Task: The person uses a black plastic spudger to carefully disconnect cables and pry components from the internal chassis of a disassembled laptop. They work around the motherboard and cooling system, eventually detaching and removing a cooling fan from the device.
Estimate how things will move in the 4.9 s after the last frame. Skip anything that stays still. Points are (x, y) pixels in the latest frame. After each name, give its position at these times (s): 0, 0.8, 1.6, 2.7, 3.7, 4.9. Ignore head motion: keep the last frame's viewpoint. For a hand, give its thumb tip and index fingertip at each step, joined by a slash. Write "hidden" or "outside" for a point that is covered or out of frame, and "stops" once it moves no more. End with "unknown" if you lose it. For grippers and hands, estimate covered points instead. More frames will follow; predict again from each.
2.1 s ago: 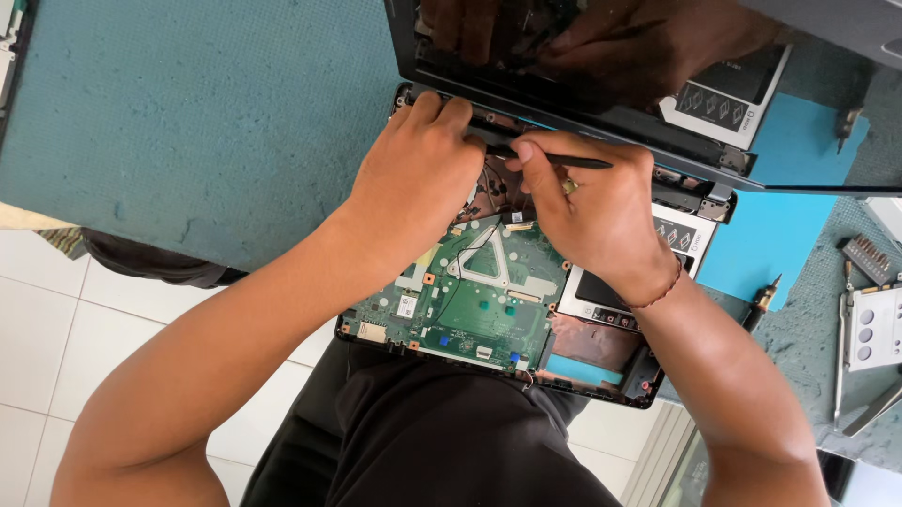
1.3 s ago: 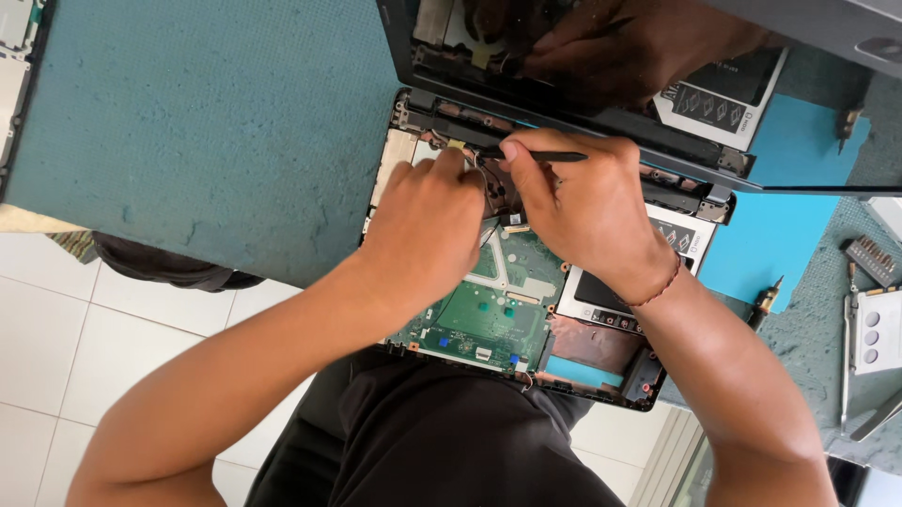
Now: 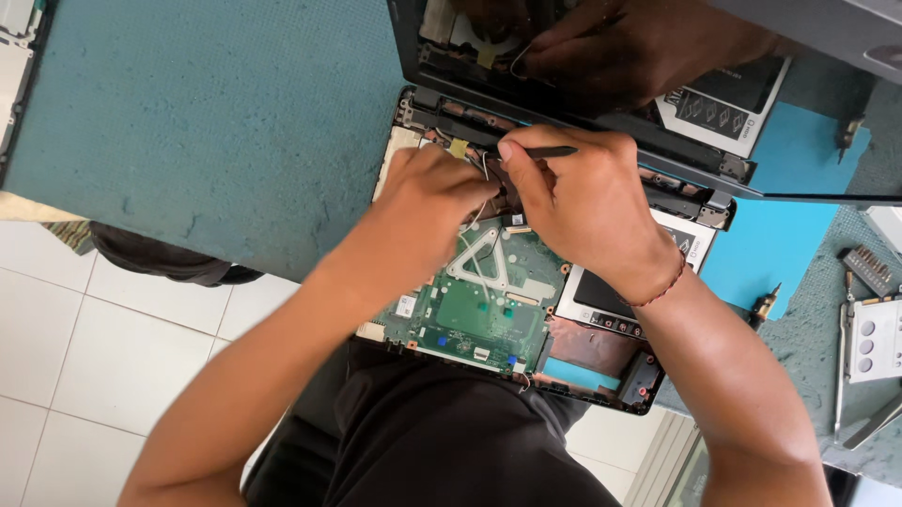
black tweezer-like spudger: (530, 152) (559, 159) (573, 251) (417, 280) (577, 205) (593, 216)
thin white antenna wire: (479, 211) (469, 206) (470, 204) (432, 222) (503, 207) (528, 204)
left hand: (445, 218)/(486, 203) (461, 167)/(463, 175) (447, 158)/(467, 157) (466, 154)/(437, 165) (480, 178)/(459, 167) (482, 181)/(474, 163)
right hand: (511, 142)/(515, 162) (531, 148)/(527, 152) (516, 231)/(507, 221) (413, 260)/(401, 234) (524, 216)/(516, 202) (563, 214)/(548, 200)

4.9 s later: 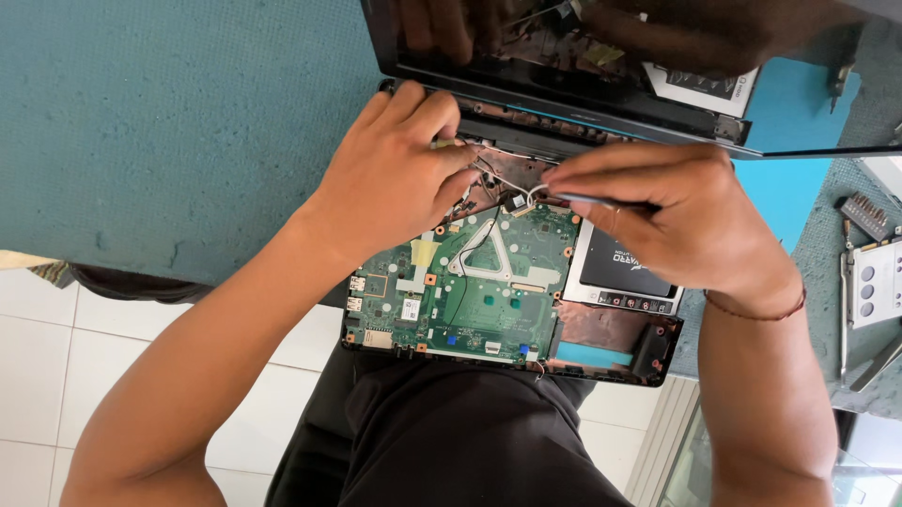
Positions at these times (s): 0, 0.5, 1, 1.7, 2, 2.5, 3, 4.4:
black tweezer-like spudger: (599, 201) (574, 252) (557, 278) (576, 243) (607, 229) (644, 203) (598, 265) (585, 200)
thin white antenna wire: (527, 193) (520, 202) (512, 216) (528, 199) (537, 199) (550, 210) (523, 215) (458, 164)
left hand: (475, 173)/(464, 155) (471, 164)/(451, 157) (467, 160)/(447, 155) (437, 144)/(442, 154) (447, 145)/(444, 153) (470, 164)/(484, 143) (443, 127)/(468, 143) (455, 117)/(467, 130)
right hand: (567, 202)/(550, 189) (577, 241)/(549, 233) (560, 264)/(529, 261) (581, 239)/(550, 224) (583, 223)/(562, 210) (602, 205)/(585, 193) (564, 254)/(555, 240) (568, 197)/(565, 181)

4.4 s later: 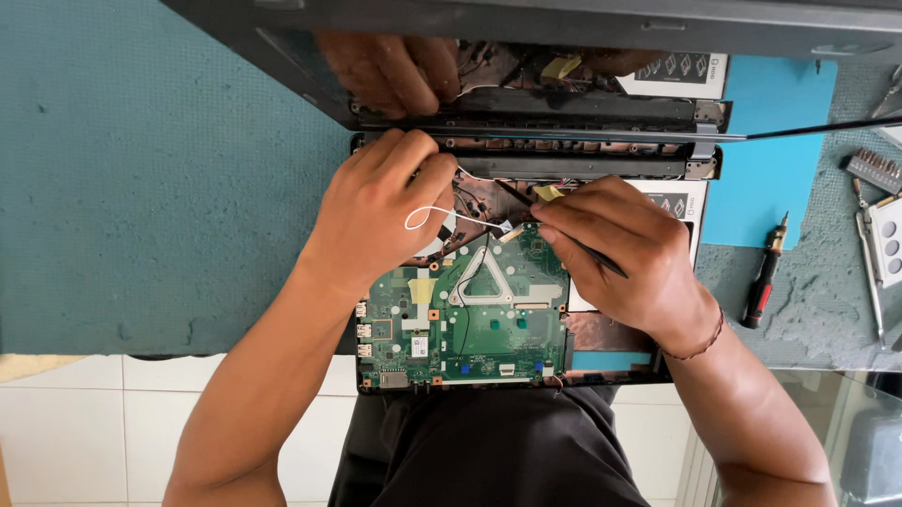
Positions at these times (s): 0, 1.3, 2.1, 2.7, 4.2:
black tweezer-like spudger: (561, 230) (562, 225) (561, 228) (600, 234) (573, 216)
thin white antenna wire: (434, 208) (429, 202) (417, 187) (436, 198) (460, 245)
left hand: (423, 165)/(436, 176) (417, 189)/(423, 192) (419, 181)/(423, 196) (439, 189)/(423, 211) (464, 215)/(454, 214)
right hand: (543, 228)/(538, 214) (541, 220)/(536, 206) (542, 227)/(536, 212) (577, 225)/(571, 211) (549, 213)/(544, 201)

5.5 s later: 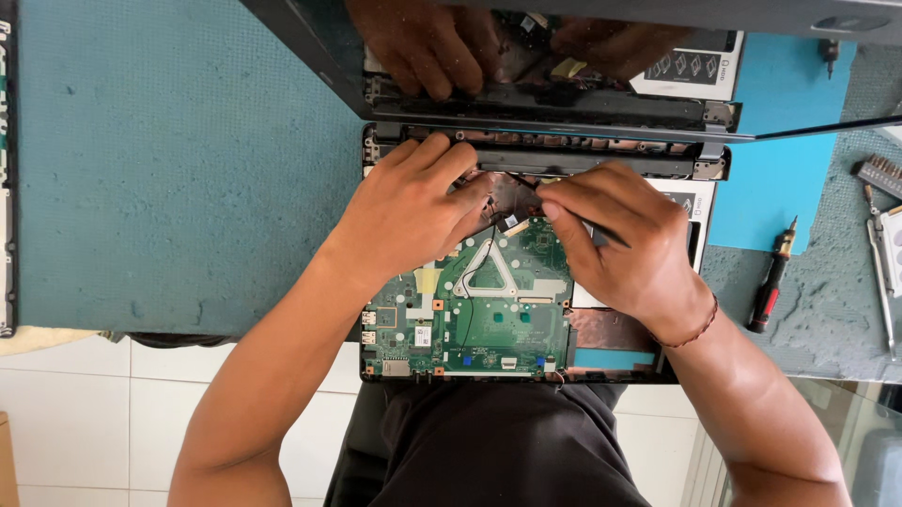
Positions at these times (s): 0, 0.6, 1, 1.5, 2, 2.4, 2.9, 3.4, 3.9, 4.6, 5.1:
black tweezer-like spudger: (571, 210) (563, 225) (597, 240) (600, 211) (524, 208) (539, 218) (512, 239) (517, 236) (524, 228) (530, 220) (537, 247)
thin white antenna wire: (472, 176) (462, 205) (456, 181) (437, 214) (450, 224) (452, 223) (459, 249) (456, 244) (461, 236) (478, 225) (442, 228)
left hand: (483, 197)/(479, 183) (465, 173)/(452, 182) (420, 218)/(403, 194) (395, 259)/(414, 249) (414, 275)/(446, 267) (433, 271)/(454, 267) (451, 253)/(457, 225) (444, 239)/(449, 231) (446, 235)/(454, 230) (423, 188)/(452, 184) (437, 209)/(437, 197)
right hand: (549, 203)/(542, 191) (542, 217)/(536, 202) (571, 241)/(561, 214) (552, 208)/(542, 197) (488, 197)/(485, 191) (500, 212)/(495, 202) (471, 268)/(477, 260) (480, 276)/(469, 265) (489, 264)/(476, 261) (533, 224)/(543, 234) (549, 255)/(513, 206)

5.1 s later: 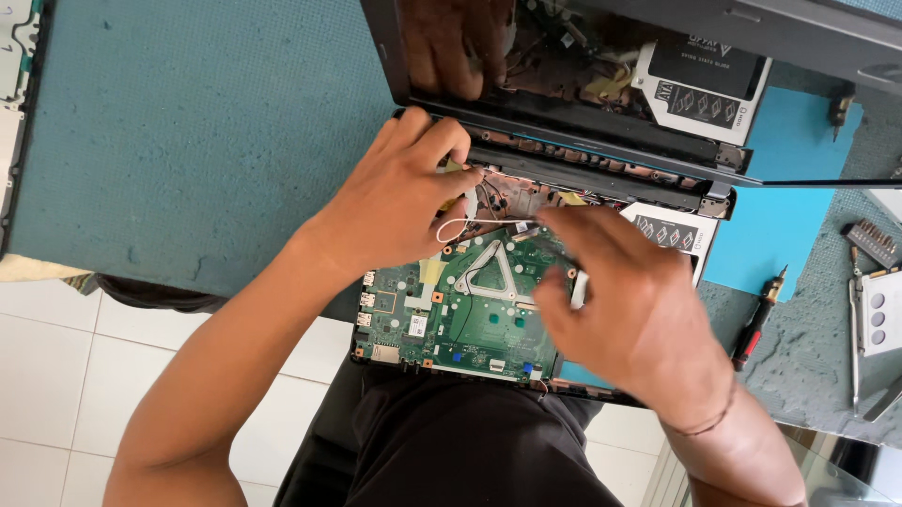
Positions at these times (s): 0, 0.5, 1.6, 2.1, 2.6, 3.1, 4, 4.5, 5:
black tweezer-like spudger: (554, 249) (484, 227) (512, 192) (507, 187) (501, 184) (498, 174) (509, 166) (509, 163) (577, 223)
thin white antenna wire: (458, 221) (445, 211) (501, 212) (492, 202) (495, 208) (489, 202) (487, 200) (496, 193) (512, 211)
left hand: (456, 202)/(460, 189) (454, 188)/(474, 171) (457, 175)/(435, 185) (450, 184)/(430, 184) (439, 197)/(446, 178) (435, 193)/(456, 179) (437, 191)/(444, 174) (467, 227)/(469, 191) (459, 222)/(475, 177)
right hand: (564, 259)/(537, 207) (451, 247)/(463, 201) (529, 195)/(509, 175) (494, 184)/(509, 182) (489, 178)/(499, 179) (487, 176)/(503, 166) (494, 170)/(505, 175) (487, 169)/(503, 177) (538, 229)/(531, 212)

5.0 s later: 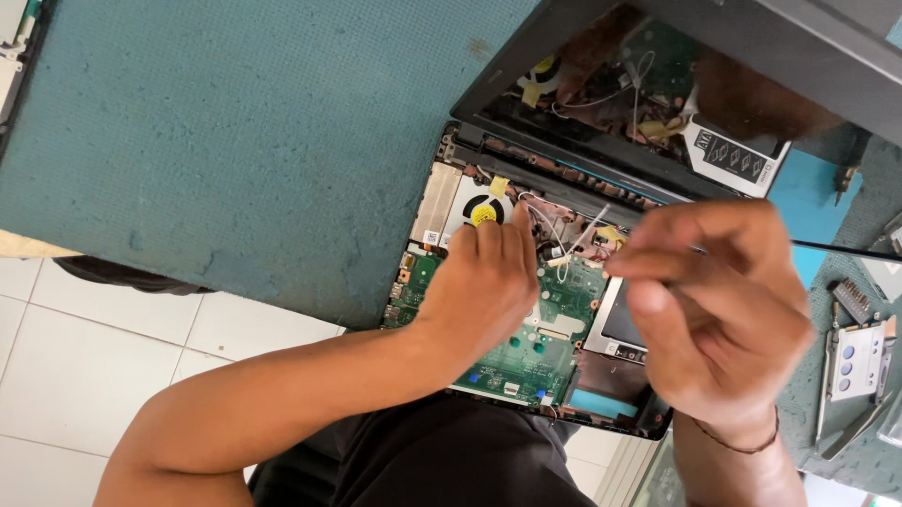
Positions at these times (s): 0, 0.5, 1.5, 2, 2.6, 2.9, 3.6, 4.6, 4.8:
black tweezer-like spudger: (676, 286) (598, 204) (572, 203) (592, 209) (593, 206) (593, 205) (587, 209) (593, 245) (592, 238)
thin white antenna wire: (558, 244) (551, 236) (541, 218) (553, 239) (550, 236) (549, 235) (550, 235) (558, 241) (561, 241)
left hand: (503, 248)/(523, 204) (532, 258)/(520, 200) (536, 271)/(520, 201) (532, 267)/(516, 206) (535, 267)/(514, 204) (534, 268)/(514, 205) (537, 269)/(516, 207) (555, 284)/(524, 214) (550, 277)/(527, 219)
right hand: (638, 287)/(619, 264) (581, 192)/(569, 197) (555, 194)/(556, 196) (581, 196)/(565, 209) (580, 193)/(565, 206) (579, 189)/(563, 205) (571, 194)/(560, 207) (573, 238)/(571, 231) (571, 232)/(570, 225)

